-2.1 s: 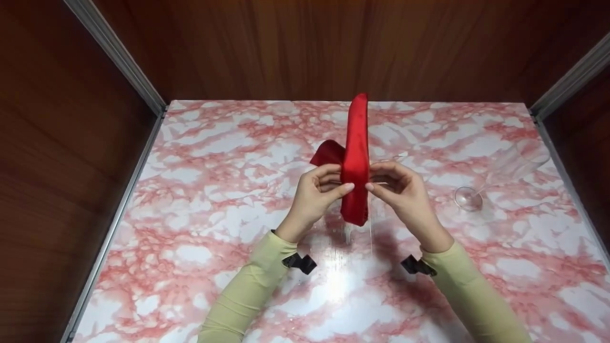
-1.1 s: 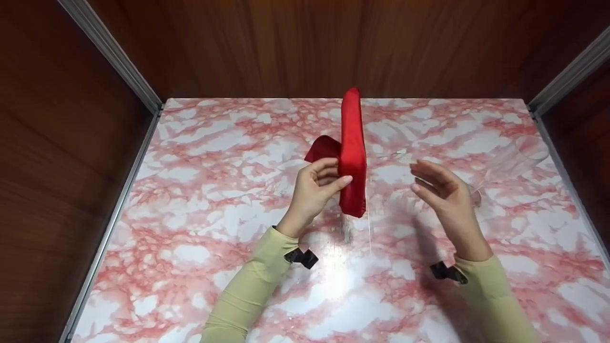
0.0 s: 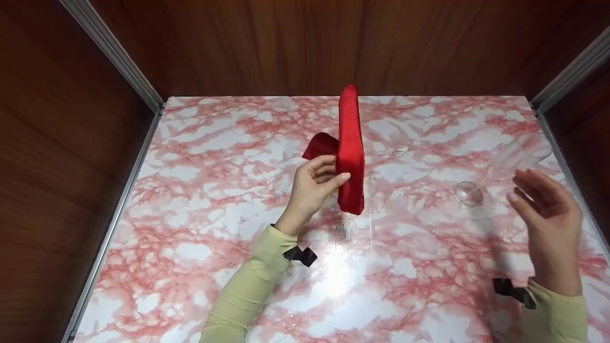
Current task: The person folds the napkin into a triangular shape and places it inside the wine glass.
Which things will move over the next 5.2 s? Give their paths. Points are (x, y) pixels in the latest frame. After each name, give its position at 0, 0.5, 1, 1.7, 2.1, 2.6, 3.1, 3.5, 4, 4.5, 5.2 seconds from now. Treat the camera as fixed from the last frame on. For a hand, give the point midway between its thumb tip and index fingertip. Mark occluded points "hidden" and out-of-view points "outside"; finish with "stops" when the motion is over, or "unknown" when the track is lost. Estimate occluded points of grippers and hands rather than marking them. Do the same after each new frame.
red satin napkin: (349, 153) (347, 153) (347, 153) (346, 153) (347, 152) (346, 152) (347, 151) (345, 150) (340, 144) (332, 141) (325, 136)
clear wine glass: (509, 162) (509, 162) (509, 162) (509, 162) (508, 163) (508, 163) (507, 163) (495, 165) (465, 167) (416, 169) (371, 174)
left hand: (349, 165) (348, 165) (347, 164) (347, 164) (347, 164) (347, 164) (347, 163) (346, 162) (340, 159) (333, 156) (327, 152)
right hand: (522, 183) (552, 181) (545, 166) (533, 155) (525, 154) (524, 152) (524, 153) (512, 154) (478, 158) (426, 159) (379, 164)

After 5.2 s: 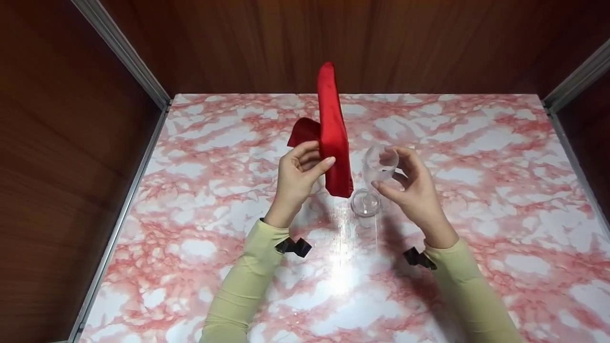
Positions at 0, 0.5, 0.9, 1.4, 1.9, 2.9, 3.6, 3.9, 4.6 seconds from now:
red satin napkin: (331, 134) (331, 133) (333, 134) (334, 128) (337, 114) (381, 89) (391, 106) stops
left hand: (333, 150) (332, 149) (334, 149) (335, 144) (337, 132) (376, 112) (386, 132) (385, 135) (385, 139)
right hand: (386, 163) (380, 166) (383, 167) (390, 166) (409, 146) (399, 113) (405, 132) (405, 135) (407, 127)

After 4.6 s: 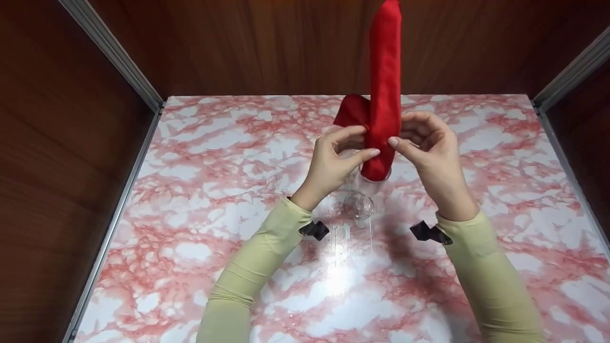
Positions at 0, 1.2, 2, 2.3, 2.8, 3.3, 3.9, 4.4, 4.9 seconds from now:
red satin napkin: (382, 110) (389, 114) (388, 116) (388, 116) (392, 122) (385, 151) (381, 163) (379, 167) (378, 167)
left hand: (378, 140) (381, 137) (381, 142) (380, 144) (376, 145) (372, 145) (376, 151) (376, 153) (374, 159)
right hand: (399, 128) (397, 143) (398, 143) (397, 144) (396, 148) (396, 152) (396, 159) stops

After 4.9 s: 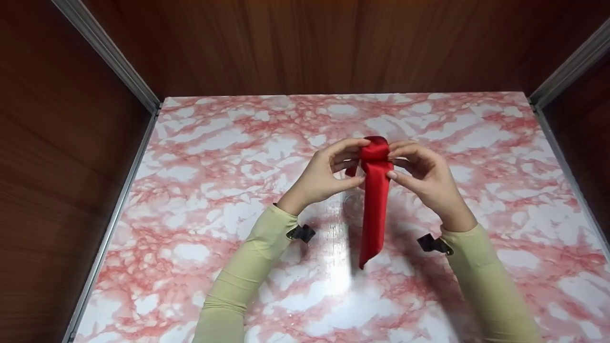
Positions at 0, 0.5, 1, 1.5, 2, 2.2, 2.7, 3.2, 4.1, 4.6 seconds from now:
red satin napkin: (376, 166) (375, 163) (372, 159) (370, 157) (369, 154) (368, 149) (366, 136) (366, 133) stops
clear wine glass: (363, 184) (364, 182) (362, 180) (360, 179) (360, 176) (361, 170) (360, 158) stops
left hand: (372, 158) (368, 158) (368, 157) (361, 156) (358, 155) (358, 151) (357, 140) (361, 138) (350, 140) (364, 129)
right hand: (394, 162) (398, 156) (386, 158) (386, 153) (382, 148) (382, 141) (381, 125) (382, 121) (394, 126) (389, 129)

